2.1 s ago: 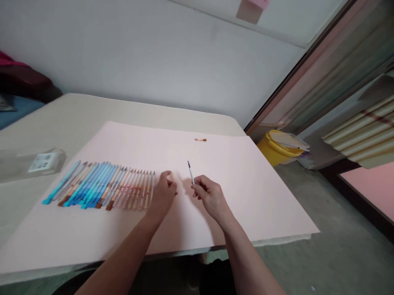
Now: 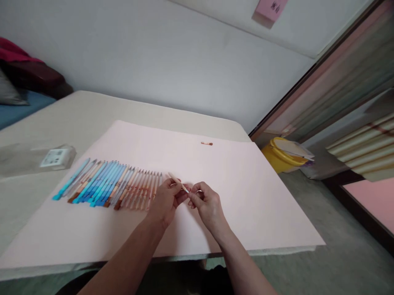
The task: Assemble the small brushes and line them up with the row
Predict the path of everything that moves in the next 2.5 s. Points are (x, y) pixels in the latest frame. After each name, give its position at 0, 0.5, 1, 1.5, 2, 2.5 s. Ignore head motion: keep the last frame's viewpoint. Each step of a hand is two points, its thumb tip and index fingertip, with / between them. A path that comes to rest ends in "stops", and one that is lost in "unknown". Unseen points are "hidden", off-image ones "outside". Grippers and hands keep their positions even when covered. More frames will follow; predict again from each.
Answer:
thin white refill with dark tip: (187, 190) (181, 185) (179, 184) (181, 185) (177, 180) (178, 177)
pale pink pen barrel: (177, 181) (170, 176) (171, 175) (173, 174) (168, 173) (168, 169)
left hand: (184, 183)/(181, 182) (179, 178)/(175, 178) (182, 179)/(179, 182) (183, 180)/(181, 181) (177, 175)/(173, 177) (177, 170)/(174, 174)
right hand: (190, 193)/(193, 194) (191, 185)/(190, 188) (185, 189)/(186, 192) (185, 189)/(190, 191) (207, 155)/(205, 155) (205, 144)/(206, 145)

